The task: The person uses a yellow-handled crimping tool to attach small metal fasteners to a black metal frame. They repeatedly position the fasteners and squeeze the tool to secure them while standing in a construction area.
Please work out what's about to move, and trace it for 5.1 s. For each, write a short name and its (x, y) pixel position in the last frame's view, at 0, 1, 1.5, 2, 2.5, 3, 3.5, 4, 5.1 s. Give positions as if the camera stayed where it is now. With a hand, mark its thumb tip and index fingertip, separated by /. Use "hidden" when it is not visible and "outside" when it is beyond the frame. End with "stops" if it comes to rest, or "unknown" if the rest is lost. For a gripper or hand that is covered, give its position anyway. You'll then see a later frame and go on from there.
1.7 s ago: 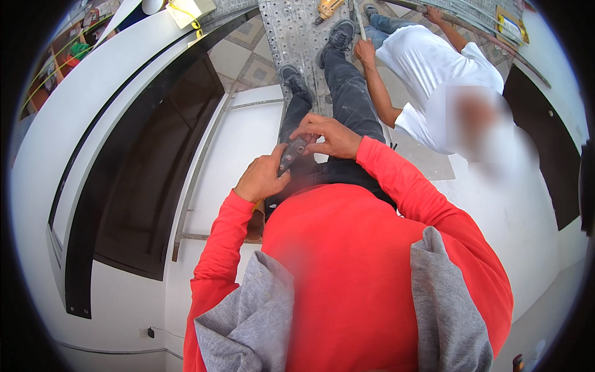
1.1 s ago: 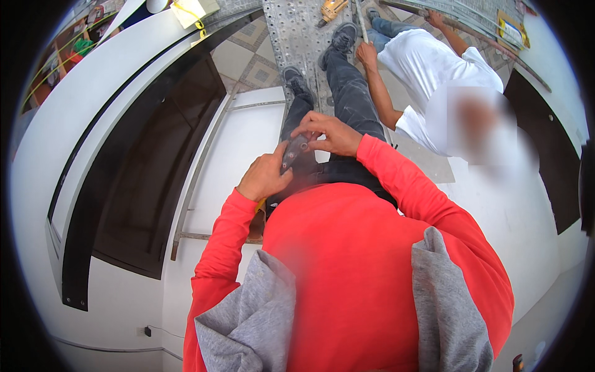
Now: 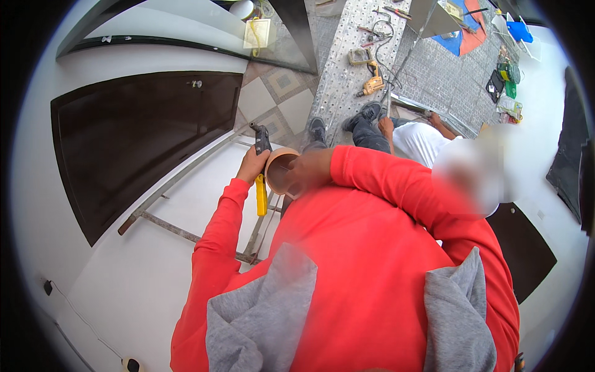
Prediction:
yellow-handled rivet tool: (262, 156) (285, 150) (284, 147) (281, 148) (273, 148) (326, 101) (349, 111) (344, 100) (333, 109)
small metal rivet: hidden hidden hidden hidden hidden hidden (396, 113) (372, 100) (369, 101)
left hand: (267, 151)/(267, 151) (293, 142)/(285, 139) (292, 143)/(285, 136) (289, 145)/(282, 139) (278, 146)/(275, 143) (334, 104)/(328, 96) (355, 117)/(355, 109) (344, 105)/(347, 92) (334, 113)/(339, 103)
right hand: (301, 191)/(296, 181) (311, 175)/(307, 168) (296, 173)/(294, 167) (308, 181)/(310, 180) (298, 182)/(297, 179) (392, 131)/(389, 124) (402, 112)/(398, 108) (379, 102)/(376, 100) (375, 106)/(372, 101)

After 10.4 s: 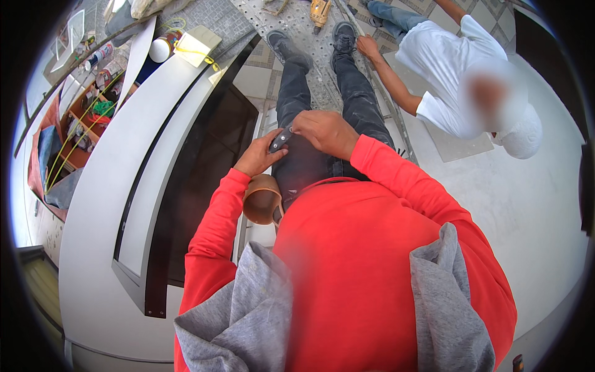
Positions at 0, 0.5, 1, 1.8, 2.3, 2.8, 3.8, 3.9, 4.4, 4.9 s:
yellow-handled rivet tool: (275, 146) (278, 146) (284, 156) (286, 169) (286, 172) (283, 165) (290, 141) (289, 140) (290, 133) (281, 125)
small metal rivet: (292, 129) (297, 131) (302, 148) (303, 163) (304, 171) (313, 156) (303, 122) (301, 119) (292, 113) (282, 107)
left hand: (285, 152)/(284, 130) (287, 153)/(284, 131) (290, 165)/(287, 144) (291, 177)/(288, 155) (293, 181)/(289, 159) (291, 171)/(284, 151) (304, 142)/(287, 123) (304, 141)/(286, 122) (303, 134)/(284, 116) (294, 126)/(278, 109)
right hand: (301, 133)/(298, 129) (302, 132)/(302, 129) (307, 146)/(308, 141) (302, 162)/(304, 160) (307, 174)/(308, 172) (315, 152)/(315, 151) (308, 123)/(311, 120) (305, 121)/(308, 118) (300, 114)/(300, 111) (289, 107)/(291, 102)

